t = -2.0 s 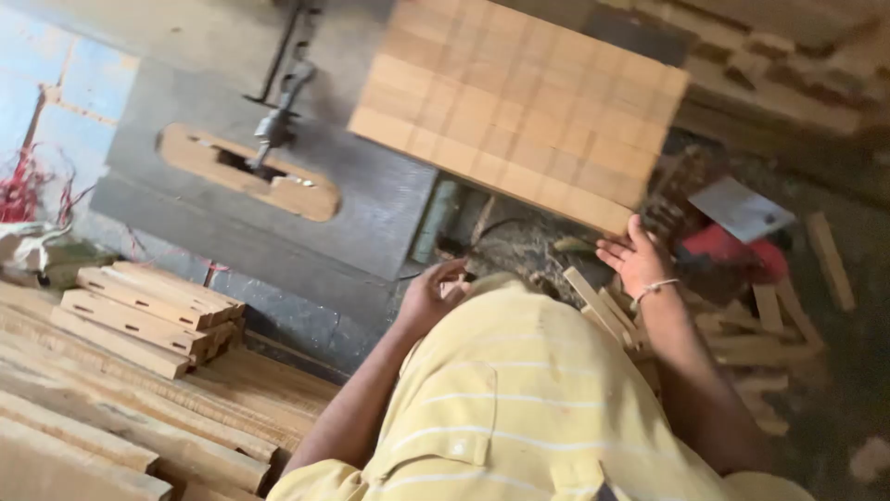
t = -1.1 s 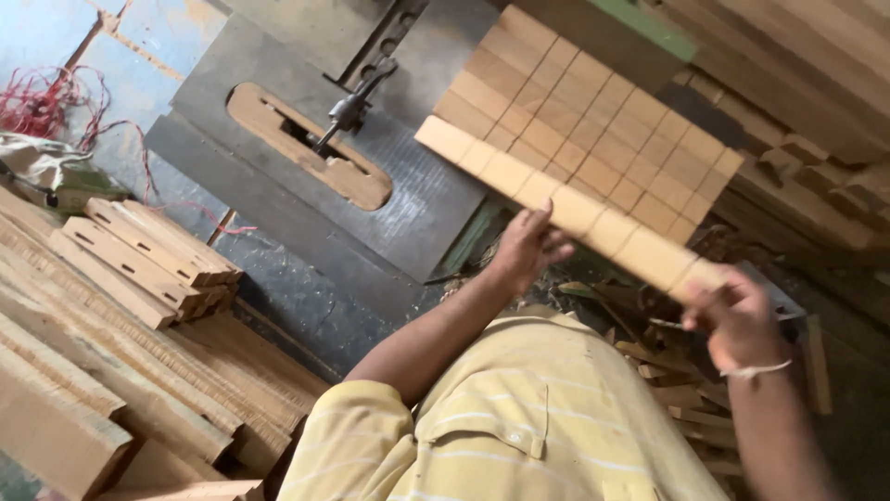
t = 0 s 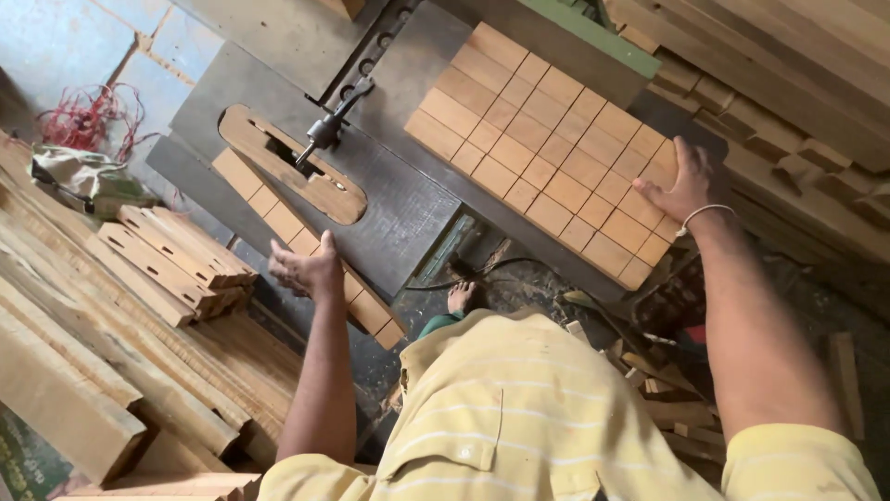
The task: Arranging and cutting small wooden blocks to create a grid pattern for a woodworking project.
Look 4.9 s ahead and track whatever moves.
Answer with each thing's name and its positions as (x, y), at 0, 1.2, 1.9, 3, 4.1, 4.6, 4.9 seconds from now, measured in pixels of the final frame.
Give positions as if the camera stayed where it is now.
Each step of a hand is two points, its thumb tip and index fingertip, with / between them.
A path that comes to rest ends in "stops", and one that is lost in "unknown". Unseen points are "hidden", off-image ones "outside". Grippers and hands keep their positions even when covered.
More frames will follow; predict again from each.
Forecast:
marked wooden strip: (306, 248) (320, 236) stops
marked wooden strip: (520, 198) (496, 206) (594, 212) (659, 297) outside (846, 439) (709, 386)
bunch of marked wooden strips: (559, 143) (571, 194) (649, 237) (660, 228) (602, 193) (612, 182) (606, 189)
left hand: (331, 234)/(275, 242) (521, 283)/(482, 258) (574, 264)/(542, 211) (605, 308)/(625, 198) (517, 212)/(601, 153) (577, 269)/(621, 188) (582, 261)/(619, 190)
right hand: (634, 186)/(681, 133) (619, 290)/(628, 285) (608, 339)/(625, 346) (556, 289)/(554, 286) outside (730, 463)/(765, 453) (637, 412)/(670, 394)

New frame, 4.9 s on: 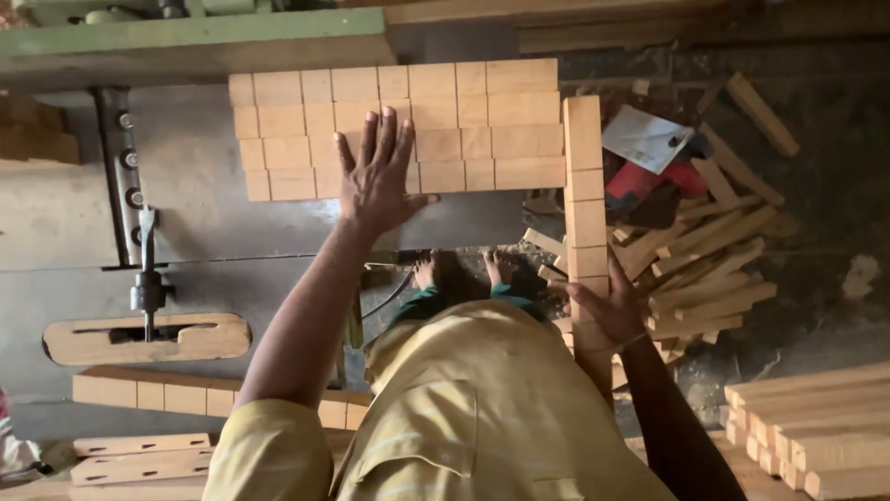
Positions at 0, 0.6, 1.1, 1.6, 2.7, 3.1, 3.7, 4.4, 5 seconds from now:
marked wooden strip: (220, 398) (220, 398) (220, 398) (220, 398) (220, 398) (220, 398) (220, 398) (220, 398) (214, 377)
marked wooden strip: (587, 244) (588, 221) (596, 215) (591, 213) (496, 204) (395, 209) (380, 195) (376, 193) (316, 226)
bunch of marked wooden strips: (398, 129) (398, 124) (401, 123) (392, 119) (376, 116) stops
left hand: (435, 204)/(408, 122) (429, 202)/(403, 117) (428, 196)/(401, 114) (418, 193)/(391, 110) (413, 252)/(420, 205) (323, 246)/(309, 206) (306, 229)/(217, 186) (304, 228)/(210, 187) (234, 332)/(171, 385)
right hand: (575, 284)/(591, 244) (568, 268)/(588, 223) (561, 257)/(583, 210) (552, 259)/(571, 216) (651, 174)/(623, 166) (536, 208)/(555, 175) (524, 207)/(547, 174) (520, 203)/(544, 171) (630, 146)/(627, 147)

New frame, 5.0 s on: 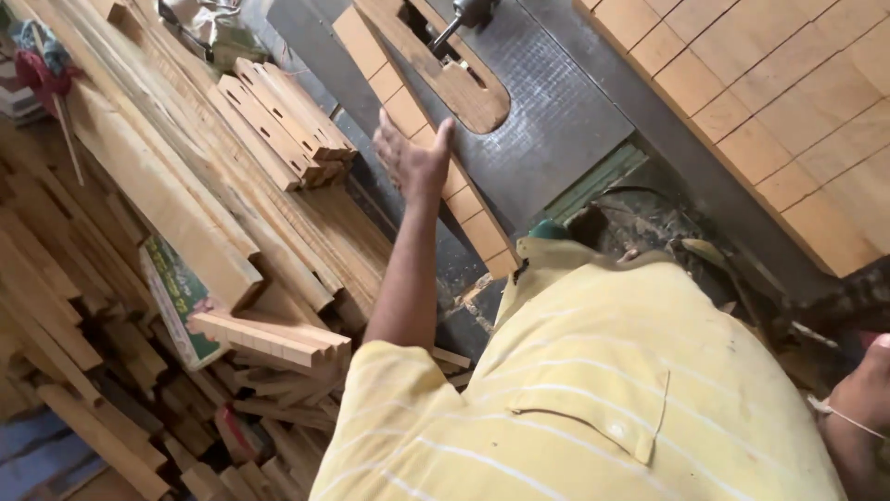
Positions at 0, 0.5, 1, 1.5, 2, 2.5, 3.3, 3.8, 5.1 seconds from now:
marked wooden strip: (421, 136) (424, 156) (657, 179) (662, 191) (677, 200) (678, 200) (671, 207) stops
drill chuck with spade bit: (473, 11) (473, 11) (473, 11) (473, 11) (473, 11) (473, 11) (550, 100) (826, 420) (810, 399)
left hand: (447, 118)/(372, 103) (432, 143)/(412, 132) (562, 193)/(592, 147) (628, 187)/(677, 181) (620, 174)/(664, 140) (626, 190)/(673, 134) (558, 120)/(564, 82) (693, 301)/(769, 222) (674, 253)/(760, 207)
right hand: (877, 346)/(867, 342) (861, 323)/(875, 320) (836, 356)/outside (731, 307)/(782, 293) (748, 339)/(818, 329) (758, 338)/(838, 323) (749, 383)/(775, 361) (835, 443)/(824, 432) (847, 430)/(834, 421)

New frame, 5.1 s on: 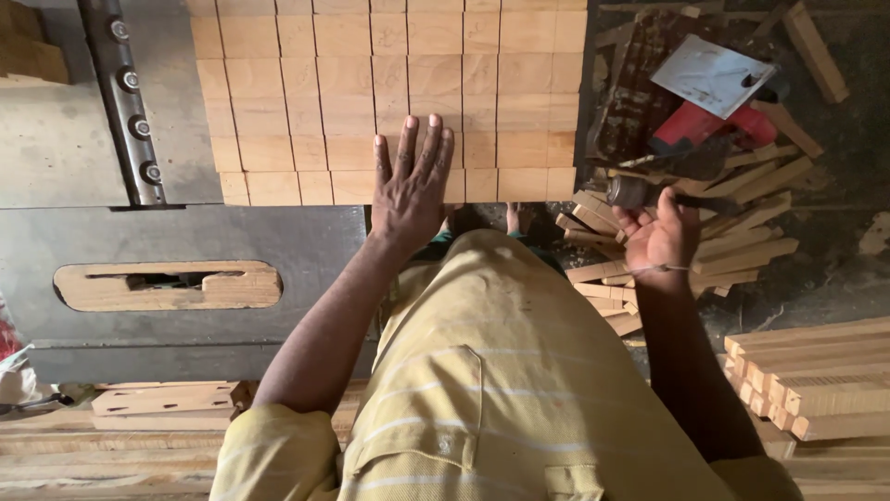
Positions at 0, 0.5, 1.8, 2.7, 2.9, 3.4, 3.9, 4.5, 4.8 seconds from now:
drill chuck with spade bit: (634, 193) (632, 187) (647, 148) (665, 82) (666, 59) (658, 49) (658, 47) (663, 45) (672, 24)
left hand: (446, 205)/(446, 130) (456, 203)/(447, 126) (476, 212)/(470, 95) (524, 153)/(488, 46) (524, 147)/(494, 39) (527, 141)/(497, 32) (528, 139)/(498, 31) (528, 137)/(499, 27) (537, 116)/(498, 7)
right hand: (678, 186)/(671, 184) (672, 186)/(669, 182) (689, 149)/(686, 148) (709, 81)/(707, 82) (709, 58)/(707, 60) (709, 51)/(704, 51) (703, 45)/(698, 46) (703, 41)/(696, 46) (714, 26)/(704, 30)

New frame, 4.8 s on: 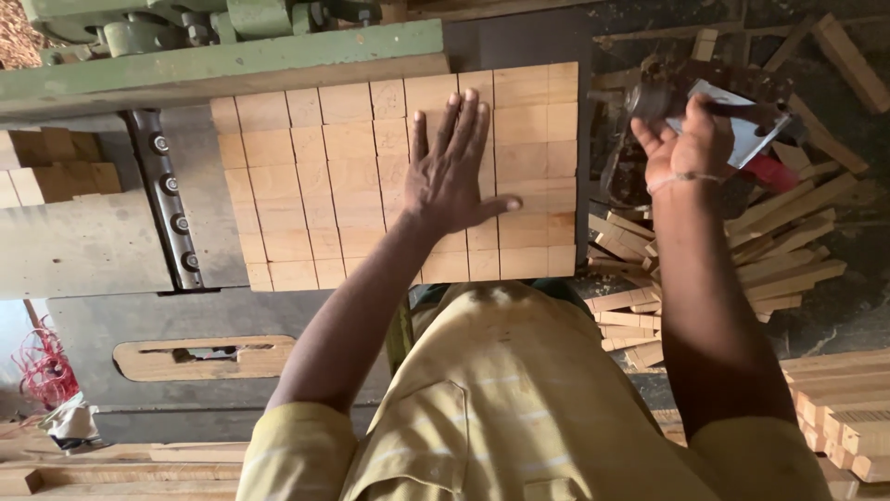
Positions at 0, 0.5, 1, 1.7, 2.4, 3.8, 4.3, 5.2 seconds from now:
drill chuck with spade bit: (654, 102) (642, 83) (647, 75) (642, 81) (650, 245) (184, 360) stops
red circular saw: (744, 143) (744, 143) (744, 143) (744, 143) (744, 143) (744, 143) (713, 129) (554, 280)
left hand: (520, 208)/(476, 109) (520, 203)/(478, 102) (520, 199)/(481, 97) (521, 197)/(480, 96) (473, 300)/(467, 255) (334, 281)/(241, 247) (389, 262)/(349, 168) (425, 223)/(378, 130)
right hand: (701, 94)/(693, 95) (699, 71)/(695, 72) (702, 64)/(697, 65) (688, 67)/(685, 66) (696, 223)/(679, 212) (712, 9)/(712, 14) outside (580, 318)/(593, 292)

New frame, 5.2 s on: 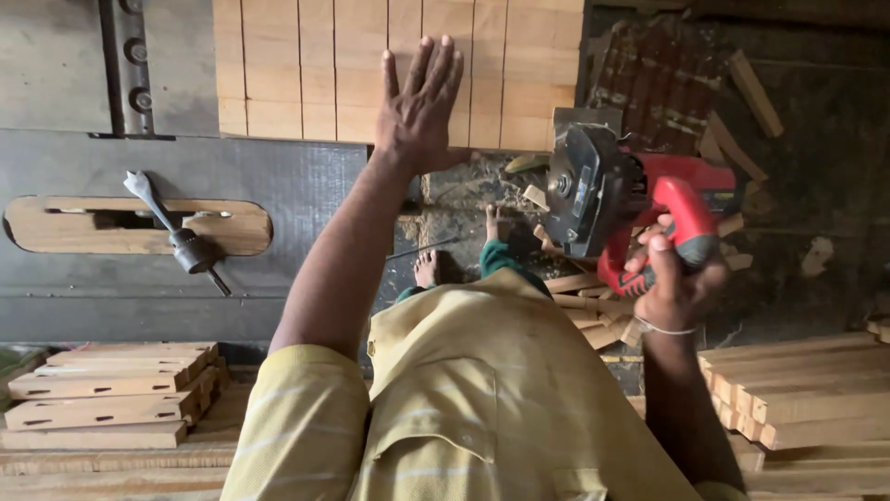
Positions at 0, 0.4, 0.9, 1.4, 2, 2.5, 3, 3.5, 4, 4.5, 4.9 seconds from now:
red circular saw: (640, 198) (625, 197) (626, 184) (619, 176) (610, 161) (598, 150) (592, 144) (596, 120) (594, 114) (587, 97) (581, 84)
right hand: (657, 240)/(668, 217) (643, 241)/(656, 214) (644, 227)/(653, 215) (644, 219)/(655, 191) (646, 201)/(654, 175) (644, 192)/(643, 189) (644, 184)/(642, 178) (653, 159)/(655, 138) (649, 148)/(660, 120) (653, 126)/(664, 89) (655, 106)/(659, 88)

